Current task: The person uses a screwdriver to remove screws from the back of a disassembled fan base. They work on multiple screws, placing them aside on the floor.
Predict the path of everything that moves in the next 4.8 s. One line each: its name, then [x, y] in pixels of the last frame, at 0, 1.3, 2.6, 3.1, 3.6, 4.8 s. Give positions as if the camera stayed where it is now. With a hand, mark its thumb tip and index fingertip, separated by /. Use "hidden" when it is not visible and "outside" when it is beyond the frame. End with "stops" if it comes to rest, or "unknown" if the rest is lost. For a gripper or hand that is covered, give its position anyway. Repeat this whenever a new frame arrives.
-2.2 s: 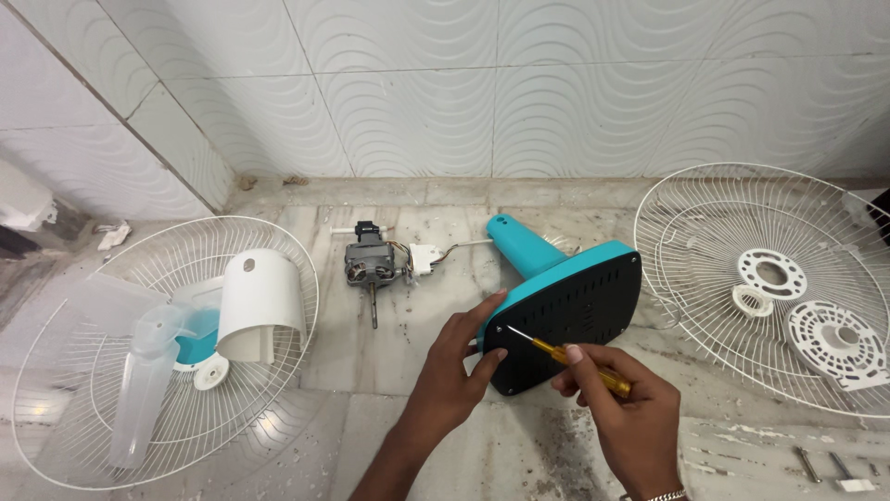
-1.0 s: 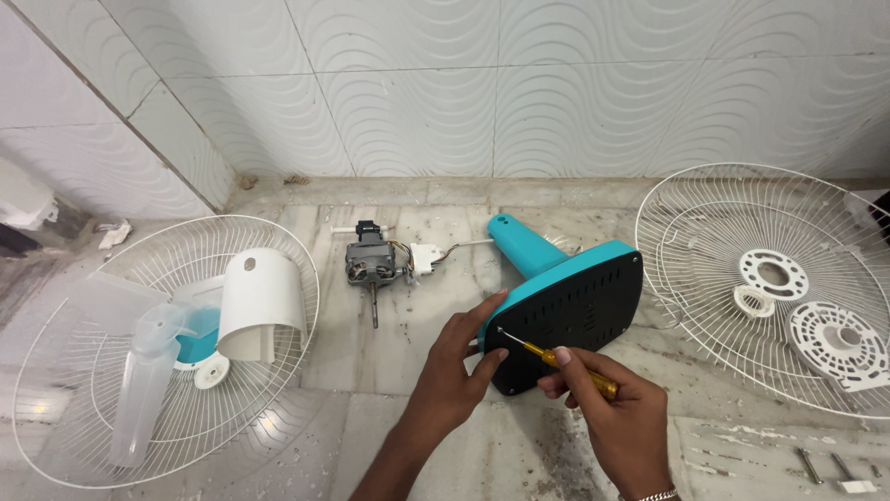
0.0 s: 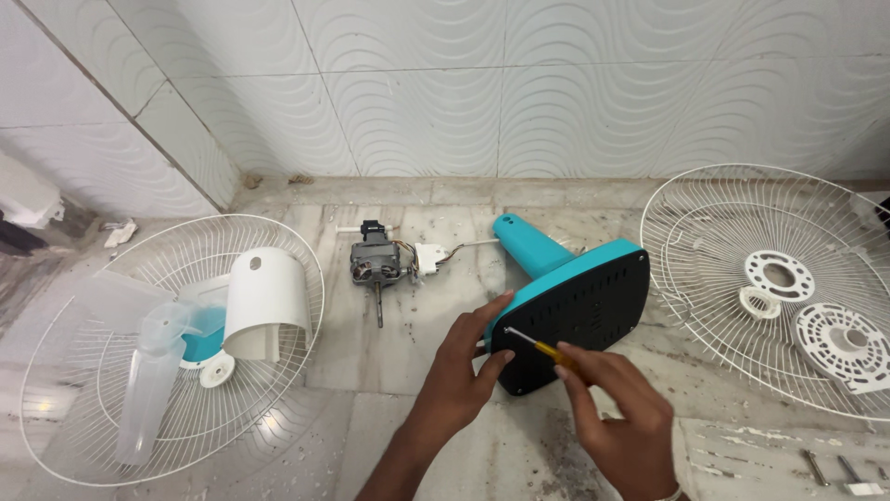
right hand: [563, 374]/[563, 344] [562, 368]/[563, 347] [558, 386]/[551, 364] [562, 372]/[569, 357] [552, 376]/[556, 358] [552, 382]/[554, 356]

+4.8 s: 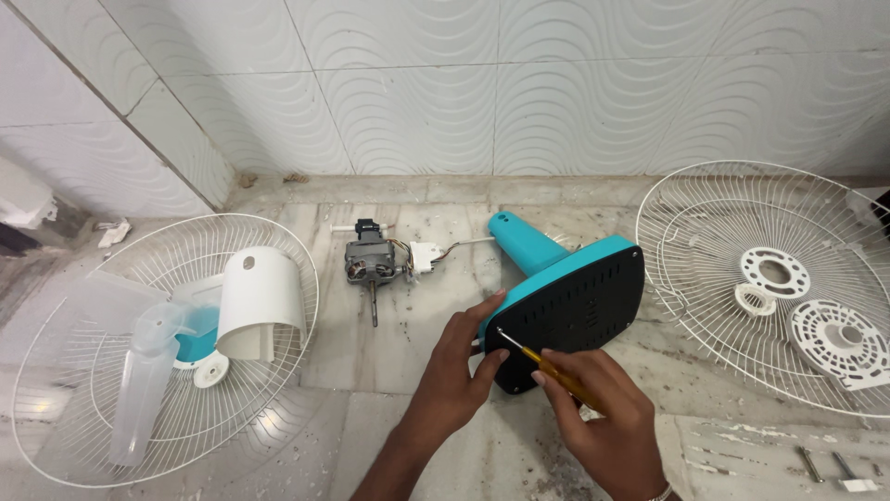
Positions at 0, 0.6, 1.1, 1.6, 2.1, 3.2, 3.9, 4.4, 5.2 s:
yellow-handled screwdriver: [552, 370] [550, 367] [534, 358] [548, 368] [539, 359] [549, 371] stops

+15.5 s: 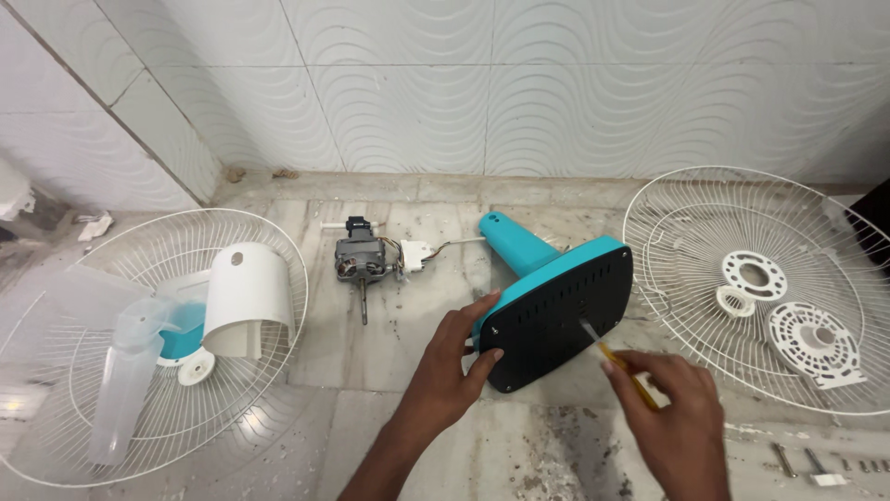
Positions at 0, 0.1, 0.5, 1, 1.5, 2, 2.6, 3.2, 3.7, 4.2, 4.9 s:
yellow-handled screwdriver: [619, 365] [635, 379] [632, 427] [640, 437] stops
teal fan base with black bottom: [553, 310] [554, 310] [555, 311] [560, 309] [572, 314] [585, 317] [584, 318] [584, 320] [558, 314] [560, 320] [561, 322]
small silver screw: [495, 330] [495, 330] [495, 330] [495, 330] [495, 330] [535, 354] [535, 354] [549, 348] [563, 350] hidden hidden
left hand: [499, 352]/[497, 292] [500, 352]/[498, 290] [502, 353]/[498, 292] [505, 351]/[501, 290] [527, 377]/[525, 301] [530, 385]/[537, 313] [533, 387]/[539, 313] [533, 388]/[533, 313] [497, 355]/[495, 293] [503, 358]/[499, 290] [503, 360]/[494, 295]
right hand: [609, 369]/[620, 355] [624, 386]/[639, 381] [626, 433]/[639, 434] [629, 358]/[643, 364] [541, 363]/[551, 336] [534, 367]/[543, 357] [537, 367]/[542, 354] [549, 366]/[559, 350] [568, 362]/[575, 350] [707, 368]/[719, 354] outside

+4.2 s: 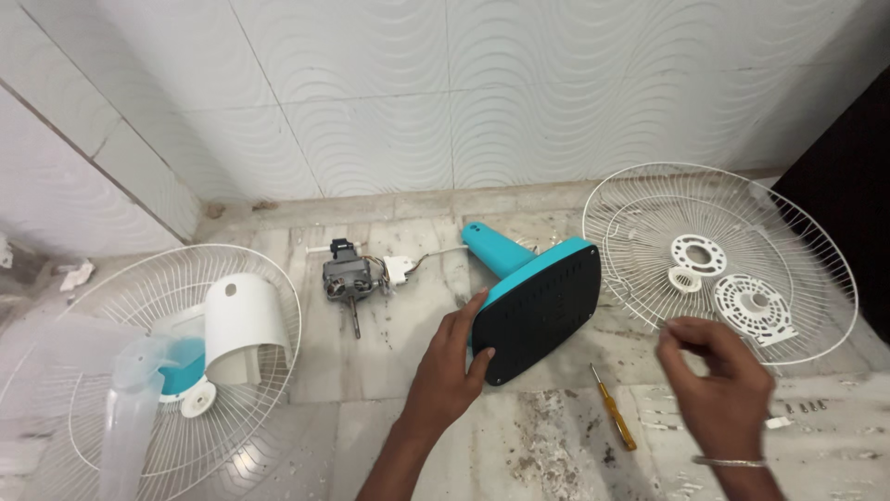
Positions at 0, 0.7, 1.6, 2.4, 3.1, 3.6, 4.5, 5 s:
teal fan base with black bottom: [535, 310] [537, 312] [540, 310] [541, 309] [539, 310] [539, 309] [538, 309] [520, 324]
left hand: [490, 350]/[480, 290] [490, 353]/[476, 295] [492, 349]/[477, 291] [493, 349]/[478, 291] [495, 349]/[478, 291] [494, 349]/[477, 291] [494, 346]/[480, 287] [470, 353]/[460, 300]
right hand: [663, 337]/[670, 323] [857, 393]/[873, 387] [847, 407]/[855, 412] [728, 426]/[732, 420] [726, 425]/[735, 422] [730, 424]/[738, 423] [719, 378]/[722, 369] [626, 366]/[630, 351]

